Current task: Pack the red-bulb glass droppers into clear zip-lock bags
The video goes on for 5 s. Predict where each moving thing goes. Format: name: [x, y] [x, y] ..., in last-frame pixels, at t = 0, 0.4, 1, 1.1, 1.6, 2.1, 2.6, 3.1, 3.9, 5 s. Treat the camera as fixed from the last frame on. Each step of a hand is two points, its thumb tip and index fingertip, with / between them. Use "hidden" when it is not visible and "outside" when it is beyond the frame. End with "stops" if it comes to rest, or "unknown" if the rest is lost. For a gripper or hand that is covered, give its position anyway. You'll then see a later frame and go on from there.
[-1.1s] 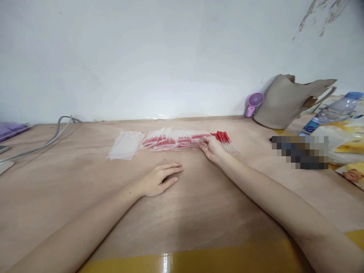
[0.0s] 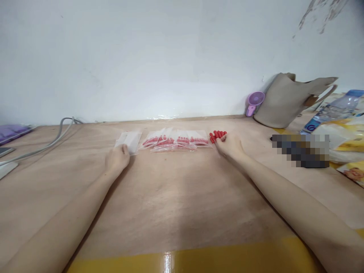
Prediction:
clear zip-lock bag: [172, 164] [192, 173] [191, 167] [190, 167] [191, 167] [191, 168] [193, 166] [195, 169] stops
red-bulb glass dropper: hidden hidden [221, 151] [217, 153] [221, 155] [208, 169] [207, 163] [201, 173] [197, 178] [197, 178]

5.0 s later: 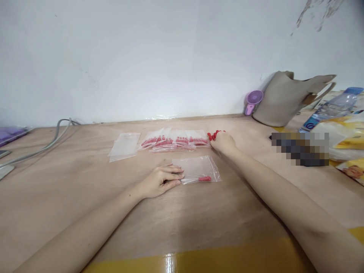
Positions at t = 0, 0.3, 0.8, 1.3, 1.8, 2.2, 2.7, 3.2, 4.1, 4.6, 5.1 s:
red-bulb glass dropper: hidden [214, 139] [215, 157] [212, 166] [200, 171] [195, 174] stops
red-bulb glass dropper: hidden hidden hidden hidden hidden hidden [223, 134] [224, 136] [203, 168] [193, 170] [193, 170]
left hand: [180, 183]/[187, 177] [180, 182]/[187, 177] [180, 182]/[187, 169] unknown
right hand: [210, 136]/[213, 141] [212, 138]/[216, 139] [217, 151]/[221, 146] [222, 165]/[219, 160] [212, 171]/[211, 169] [219, 154]/[218, 155] [218, 131]/[219, 131] [224, 125]/[227, 122] [213, 167]/[215, 164] [214, 157]/[213, 158] [214, 134]/[215, 136]

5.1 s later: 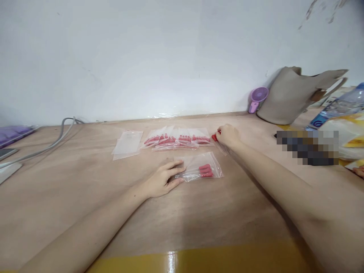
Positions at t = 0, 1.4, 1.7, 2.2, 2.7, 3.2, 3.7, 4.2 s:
red-bulb glass dropper: [220, 134] [210, 158] [201, 163] [194, 165] stops
red-bulb glass dropper: hidden hidden hidden hidden [227, 134] [229, 139] [219, 149] [212, 153]
right hand: [216, 132]/[217, 134] [219, 154]/[223, 152] [211, 161]/[213, 159] [218, 148]/[217, 149] [221, 128]/[222, 130] [236, 122]/[237, 127] [229, 138]/[230, 142] [221, 148]/[225, 146]

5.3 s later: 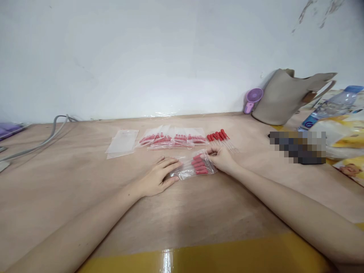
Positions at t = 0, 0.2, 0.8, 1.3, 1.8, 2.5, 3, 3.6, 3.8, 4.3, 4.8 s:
clear zip-lock bag: [192, 165] [193, 165] [193, 165] [206, 131] [190, 134] [173, 137] stops
clear zip-lock bag: [123, 142] [123, 142] [123, 142] [123, 142] [123, 142] [125, 138] [124, 138] [192, 178] [193, 179] stops
red-bulb glass dropper: hidden hidden hidden hidden hidden [213, 143] [213, 143] [213, 143] [213, 143] [216, 143] [221, 151]
left hand: [177, 177]/[184, 165] [177, 177]/[184, 167] [177, 178]/[184, 166] [178, 179]/[181, 164] [177, 179]/[181, 165] [130, 145]/[124, 140] [120, 143]/[122, 145] [176, 184]/[185, 175] [183, 195]/[192, 179] [186, 195]/[196, 180] [187, 193]/[194, 181]
right hand: [201, 156]/[203, 156] [201, 159]/[197, 160] [201, 161]/[202, 160] [217, 126]/[215, 125] unknown

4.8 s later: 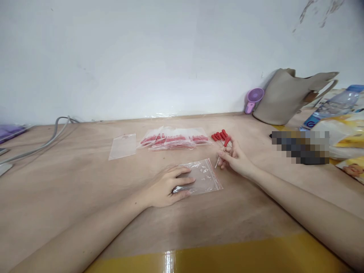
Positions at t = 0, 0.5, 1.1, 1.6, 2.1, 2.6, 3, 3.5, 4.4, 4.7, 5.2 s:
clear zip-lock bag: [197, 177] [197, 174] [196, 173] [195, 173] [198, 172] [198, 172] [197, 172] [197, 170] [201, 170] [198, 168] [198, 168]
red-bulb glass dropper: [222, 152] [217, 161] [213, 167] [211, 171] [207, 172] [204, 174] [201, 175] stops
left hand: [189, 194]/[196, 181] [187, 185]/[195, 171] unknown
right hand: [217, 151]/[226, 134] [219, 155]/[222, 150] [218, 171]/[213, 168] [215, 175]/[208, 173] [211, 172]/[214, 170] [213, 171]/[212, 168] [212, 167]/[216, 168] [212, 167]/[219, 169] [223, 137]/[226, 140] [220, 140]/[222, 141] [220, 138]/[223, 133]

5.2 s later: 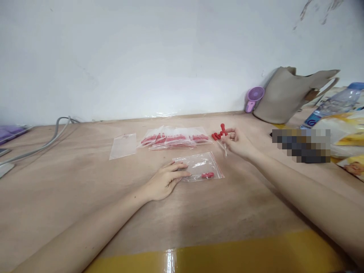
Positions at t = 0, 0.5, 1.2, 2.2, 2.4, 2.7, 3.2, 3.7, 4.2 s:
red-bulb glass dropper: [224, 139] [221, 151] [213, 165] [199, 172] stops
red-bulb glass dropper: hidden hidden hidden [227, 135] [227, 133] [232, 129] [225, 150] [207, 166] [197, 170]
left hand: [181, 176]/[192, 176] [185, 179]/[191, 168] [185, 180]/[191, 166] [185, 181]/[185, 176] [186, 181]/[190, 171] [186, 180]/[191, 170] stops
right hand: [220, 137]/[224, 132] [220, 148]/[228, 144] [221, 167]/[220, 163] [224, 131]/[226, 129] [222, 130]/[223, 131] [229, 118]/[232, 118] [231, 138]/[235, 142] [219, 166]/[217, 161] [210, 164]/[215, 169]

